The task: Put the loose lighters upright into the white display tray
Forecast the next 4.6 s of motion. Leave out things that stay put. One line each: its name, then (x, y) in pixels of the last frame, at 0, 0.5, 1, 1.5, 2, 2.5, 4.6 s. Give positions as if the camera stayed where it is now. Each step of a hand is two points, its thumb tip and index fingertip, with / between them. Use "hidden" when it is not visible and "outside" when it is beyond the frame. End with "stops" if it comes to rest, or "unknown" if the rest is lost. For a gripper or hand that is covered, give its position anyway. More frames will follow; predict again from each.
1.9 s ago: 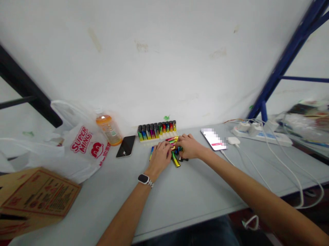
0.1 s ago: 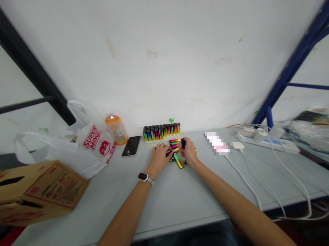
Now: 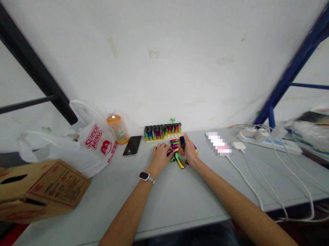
blue gradient lighter: (182, 141) (176, 132) (168, 130) (168, 131) (169, 130) hidden hidden
magenta gradient lighter: hidden (173, 152) (169, 146) (168, 147) (168, 146) (165, 145) (184, 145)
left hand: (175, 152)/(172, 152) (173, 152)/(171, 150) (173, 147)/(172, 146) (175, 147)/(173, 147) (174, 146)/(173, 146) (172, 143)/(172, 143) (168, 152)/(168, 148)
right hand: (183, 134)/(179, 142) (174, 133)/(175, 128) (168, 127)/(167, 127) (168, 130)/(166, 127) (169, 129)/(167, 128) (169, 131)/(166, 127) (184, 138)/(183, 149)

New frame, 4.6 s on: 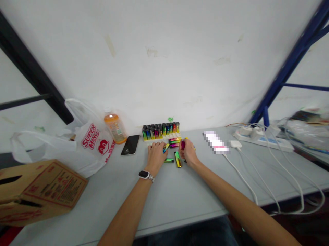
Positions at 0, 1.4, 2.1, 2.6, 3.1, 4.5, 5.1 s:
magenta gradient lighter: (183, 144) (170, 130) hidden hidden hidden hidden hidden
blue gradient lighter: (166, 148) (165, 146) (172, 137) (183, 142) (186, 140) (175, 129) (173, 129)
green gradient lighter: (169, 160) (169, 160) (169, 160) (169, 160) hidden (170, 156) (167, 140)
left hand: (166, 151)/(166, 147) (169, 146)/(170, 142) (169, 140)/(165, 140) (175, 146)/(174, 152) (178, 150)/(176, 156) (173, 159)/(176, 155) (170, 142)/(170, 139)
right hand: (183, 137)/(181, 148) (171, 129)/(169, 127) (173, 137)/(173, 141) (183, 134)/(180, 139) (187, 133)/(184, 144) (176, 128)/(175, 124) (174, 129)/(173, 123)

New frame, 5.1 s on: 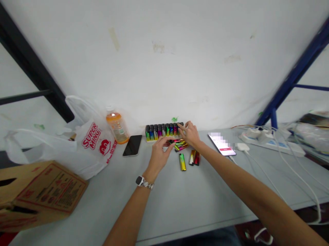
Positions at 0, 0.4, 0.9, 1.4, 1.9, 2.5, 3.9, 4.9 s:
green gradient lighter: (172, 141) (174, 139) (189, 139) (191, 139) (194, 143) (196, 142) (183, 130) (184, 129)
magenta gradient lighter: (181, 148) (181, 148) (181, 148) (181, 148) (181, 148) (181, 148) (176, 147) (178, 140)
left hand: (176, 144)/(175, 140) (176, 142)/(171, 142) (180, 148)/(179, 152) (176, 145)/(174, 151) (177, 146)/(175, 152) (178, 148)/(178, 152) (177, 147)/(178, 145) (177, 143)/(173, 142)
right hand: (179, 130)/(177, 124) (182, 135)/(177, 138) (186, 137)/(183, 138) (185, 138)/(186, 142) (193, 134)/(192, 145) (196, 136)/(193, 143) (183, 127)/(184, 127) (180, 138)/(179, 140)

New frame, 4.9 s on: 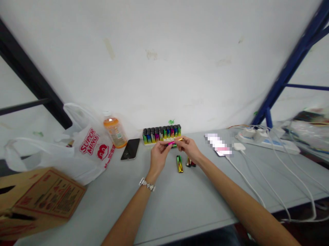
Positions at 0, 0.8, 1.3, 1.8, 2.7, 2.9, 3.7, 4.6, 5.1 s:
magenta gradient lighter: (174, 142) (185, 148) (187, 146) (179, 141) (168, 133) (166, 133) hidden (164, 135) (164, 135)
green-yellow lighter: (179, 164) (179, 164) (179, 164) (180, 162) (172, 154) (171, 152) (168, 146) (165, 150) (165, 150)
left hand: (173, 145)/(169, 144) (178, 148)/(173, 141) (180, 159)/(177, 161) (182, 162)/(176, 164) (171, 158)/(174, 154) (169, 157)/(174, 150) (170, 146)/(169, 142) (162, 140)/(170, 155) (161, 139)/(167, 155)
right hand: (176, 140)/(175, 142) (181, 138)/(182, 151) (188, 136)/(185, 149) unknown

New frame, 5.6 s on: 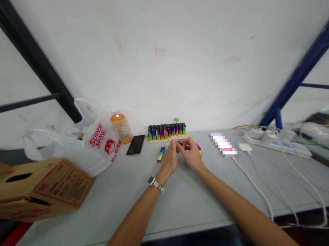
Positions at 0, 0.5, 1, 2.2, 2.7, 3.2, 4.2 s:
green-yellow lighter: (177, 146) (177, 136) (170, 134) stops
blue-yellow lighter: (161, 154) (161, 150) (169, 151) (173, 148) (173, 148) (177, 145) (173, 131)
right hand: (177, 144)/(180, 145) (176, 135)/(178, 132) (170, 132)/(169, 131) (189, 136)/(182, 140) (189, 137)/(181, 141) (176, 145)/(175, 144) (173, 130)/(172, 130)

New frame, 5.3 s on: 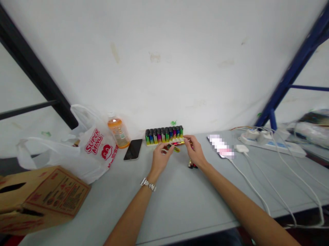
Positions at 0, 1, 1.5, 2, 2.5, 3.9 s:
green gradient lighter: (173, 148) (169, 150) (170, 151) (174, 152) (176, 134) (176, 135)
gold metallic lighter: (191, 160) (191, 160) (191, 160) (191, 160) (191, 160) (181, 151)
left hand: (174, 146)/(172, 146) (174, 146)/(172, 159) (176, 146)/(174, 158) (169, 145)/(175, 148) (184, 160)/(181, 161) (177, 151)/(176, 149)
right hand: (185, 139)/(183, 138) (186, 142)/(179, 147) (182, 144)/(178, 146) (175, 148)/(175, 145) (176, 134)/(175, 134) (190, 141)/(188, 145)

